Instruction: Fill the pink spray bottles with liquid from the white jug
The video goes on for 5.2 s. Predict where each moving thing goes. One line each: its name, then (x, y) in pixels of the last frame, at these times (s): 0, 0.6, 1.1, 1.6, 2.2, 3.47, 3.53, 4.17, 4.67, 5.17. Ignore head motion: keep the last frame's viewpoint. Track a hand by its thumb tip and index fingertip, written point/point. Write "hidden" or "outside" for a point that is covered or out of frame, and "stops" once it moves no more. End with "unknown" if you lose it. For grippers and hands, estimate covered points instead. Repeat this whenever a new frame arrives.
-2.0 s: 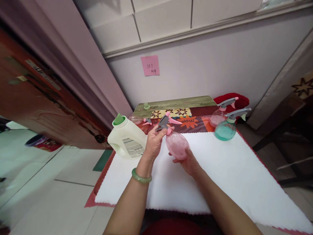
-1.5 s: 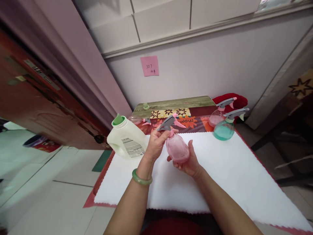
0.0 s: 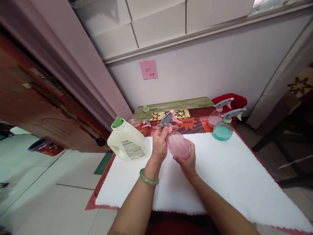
pink spray bottle with grey trigger: (179, 145) (176, 149) (175, 148) (174, 148) (174, 147) (177, 144) (176, 143) (175, 147) (169, 143) (170, 152)
left hand: (168, 126)/(170, 126) (169, 130)/(173, 129) (167, 127)/(169, 127) (172, 128)/(170, 126) (168, 129)/(170, 128) (173, 127)/(173, 126) (174, 126)/(174, 126) (169, 130)/(174, 129) (178, 155)/(167, 138) (178, 168)/(169, 143)
right hand: (172, 156)/(185, 141) (189, 145)/(167, 153) (189, 142)/(168, 149) (188, 143)/(167, 147) (189, 143)/(167, 146) (183, 148)/(176, 136) (183, 147)/(175, 136) (187, 142)/(168, 149) (182, 141)/(175, 141) (161, 138)/(160, 141)

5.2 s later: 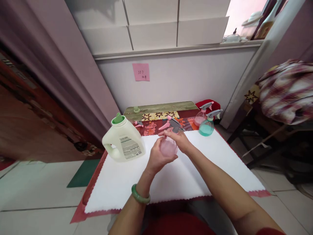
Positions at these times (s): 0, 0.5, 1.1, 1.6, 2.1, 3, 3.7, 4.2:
pink spray bottle with grey trigger: (168, 146) (167, 146) (216, 135) (217, 135) (215, 139) stops
clear pink bottle body: (129, 123) (129, 123) (129, 123) (129, 123) (129, 123) (129, 123) (154, 125) (161, 147)
grey and pink spray head: (139, 123) (139, 123) (139, 123) (139, 123) (139, 123) (137, 123) (171, 120) (163, 128)
left hand: (178, 156)/(168, 137) (176, 155)/(164, 139) (164, 157)/(163, 151) (164, 159)/(164, 153) (164, 163)/(165, 156) (166, 165)/(166, 156) (154, 151)/(152, 146) (157, 147)/(161, 146)
right hand: (164, 131)/(161, 135) (162, 141)/(167, 137) (212, 128)/(219, 127) (216, 129)/(220, 126) (221, 145)/(234, 141) (134, 126)/(135, 122) (166, 126)/(166, 123) (166, 133)/(158, 125)

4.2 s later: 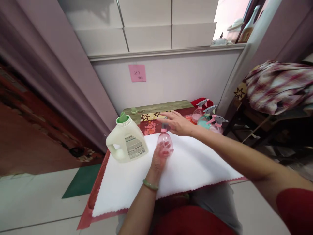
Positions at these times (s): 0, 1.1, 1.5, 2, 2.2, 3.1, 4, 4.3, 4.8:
grey and pink spray head: (164, 125) (177, 124) (178, 123) (177, 121) (176, 121) (188, 96) (191, 126) (189, 128) (186, 133)
left hand: (161, 144)/(164, 142) (165, 148)/(164, 145) (168, 148)/(159, 139) (164, 148)/(161, 140) (160, 145)/(164, 144) (155, 143)/(163, 143) stops
right hand: (169, 129)/(161, 122) (169, 122)/(173, 131) (171, 119)/(172, 127) (170, 118)/(171, 127) (170, 118)/(171, 127) (177, 102)/(178, 105) (189, 127)/(189, 126) (190, 130)/(188, 127) (171, 147)/(172, 136)

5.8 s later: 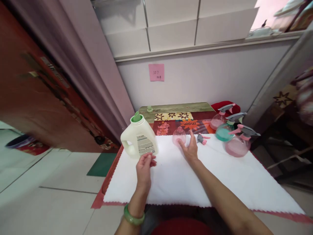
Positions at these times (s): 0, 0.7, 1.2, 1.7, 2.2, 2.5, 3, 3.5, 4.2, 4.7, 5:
left hand: (151, 154)/(150, 154) (130, 145)/(127, 146) (130, 143)/(127, 142) (127, 142)/(114, 140) (136, 158)/(128, 148) (133, 158)/(123, 147) (134, 153)/(125, 141) (134, 150)/(124, 138) (136, 148)/(125, 134) stops
right hand: (180, 140)/(190, 130) (154, 145)/(159, 136) unknown

